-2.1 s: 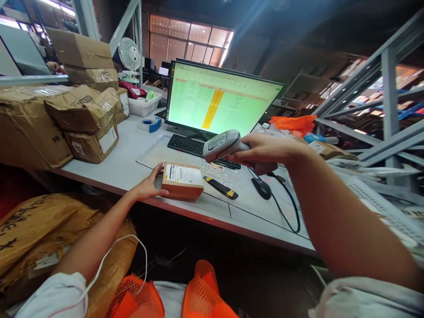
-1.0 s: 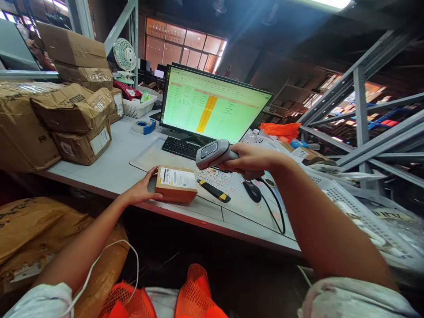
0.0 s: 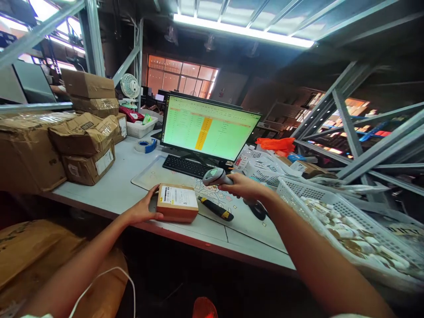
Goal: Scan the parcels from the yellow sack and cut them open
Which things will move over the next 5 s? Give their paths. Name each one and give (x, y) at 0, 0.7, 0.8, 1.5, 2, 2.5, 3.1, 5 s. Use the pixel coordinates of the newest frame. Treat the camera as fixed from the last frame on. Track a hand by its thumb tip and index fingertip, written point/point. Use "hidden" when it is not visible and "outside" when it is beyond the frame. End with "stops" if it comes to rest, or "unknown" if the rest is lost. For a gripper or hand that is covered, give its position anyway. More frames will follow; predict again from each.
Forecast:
small cardboard box with label: (177, 203) (175, 202) (174, 202) (170, 199) (174, 190) (174, 192) (167, 181) (169, 199)
grey barcode scanner: (217, 178) (257, 203) stops
left hand: (163, 217)/(159, 183) (164, 217)/(156, 181) (163, 216)/(156, 181) (159, 202)/(155, 179) (158, 177)/(163, 172) (168, 202)/(162, 177) (167, 191)/(160, 164) (157, 205)/(155, 177)
right hand: (216, 188)/(220, 188) (236, 183)/(238, 181) (225, 183)/(224, 178) (204, 191)/(207, 187) (209, 189)/(204, 194) (198, 189)/(201, 195) (207, 203)/(203, 192) (210, 207)/(198, 205)

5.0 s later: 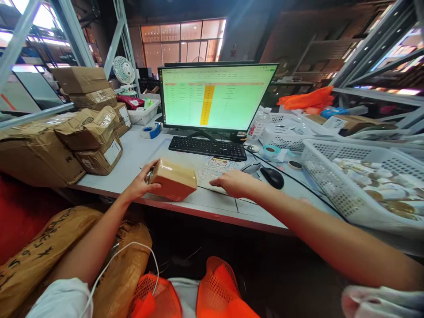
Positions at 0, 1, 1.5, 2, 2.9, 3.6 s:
small cardboard box with label: (173, 179) (175, 179) (176, 179) (177, 175) (172, 175) (178, 163)
left hand: (160, 185)/(157, 160) (176, 182)/(173, 175) (175, 177)/(175, 170) (170, 181)/(176, 174) (154, 168)/(165, 170) (164, 163)/(157, 170)
right hand: (217, 183)/(205, 182) (175, 165)/(179, 164) (180, 155)/(182, 162) (178, 154)/(180, 160) (198, 176)/(178, 173) (194, 164)/(201, 167)

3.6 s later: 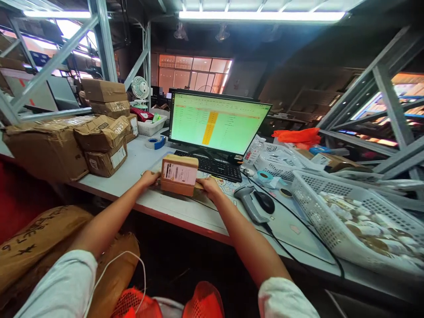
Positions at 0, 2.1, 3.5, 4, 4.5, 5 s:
round tin with blue and white lid: hidden hidden (183, 176) (178, 179) (177, 177) (178, 184)
round tin with blue and white lid: hidden hidden hidden (172, 176) (174, 180) (178, 190)
clear plastic wrapping: hidden (184, 181) (182, 170) (181, 160) hidden hidden
left hand: (166, 173)/(158, 179) (193, 223)/(200, 220) (185, 163)/(182, 159) (179, 185)/(170, 168) (175, 185)/(172, 169) (177, 183)/(177, 174)

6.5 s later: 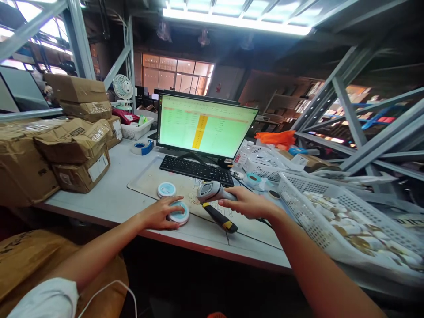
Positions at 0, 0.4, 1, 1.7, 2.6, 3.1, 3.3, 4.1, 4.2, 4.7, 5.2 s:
grey barcode scanner: (214, 192) (234, 190) (236, 197) (220, 199) (230, 202) stops
round tin with blue and white lid: (178, 212) (169, 188) stops
small bottle with white cap: (199, 194) (199, 194) (191, 192) (190, 193) (140, 174) (144, 156) (144, 175) stops
left hand: (178, 225)/(183, 210) (173, 195)/(174, 181) (194, 186)/(194, 185) (192, 180)/(186, 184) (146, 168)/(144, 164) (166, 165)/(163, 157) (200, 176)/(199, 173) (222, 182)/(225, 178) (223, 182)/(226, 180) (207, 177)/(212, 176) (146, 178)/(138, 170)
right hand: (216, 204)/(217, 202) (233, 200)/(237, 202) (238, 210)/(235, 207) (222, 210)/(220, 209) (253, 206)/(254, 196) (256, 207)/(255, 198) (256, 207)/(255, 197) (256, 208)/(255, 198) (257, 208)/(255, 198) (253, 207)/(250, 198) (252, 206)/(250, 198)

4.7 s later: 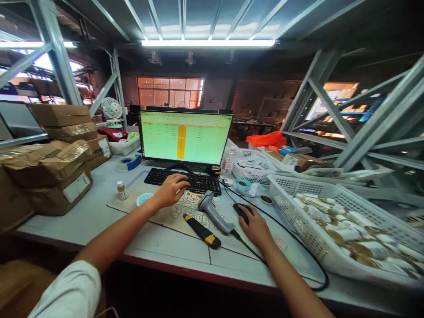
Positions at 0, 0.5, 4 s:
left hand: (184, 186)/(189, 184) (126, 192)/(118, 185) (122, 242)/(120, 230)
right hand: (241, 215)/(238, 205) (240, 214)/(238, 204) (234, 210)/(234, 202)

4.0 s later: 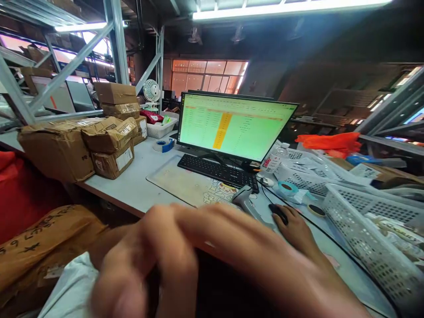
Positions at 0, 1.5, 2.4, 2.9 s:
left hand: (171, 212)/(167, 202) (181, 166)/(179, 172) stops
right hand: (274, 214)/(274, 205) (281, 216)/(285, 207) stops

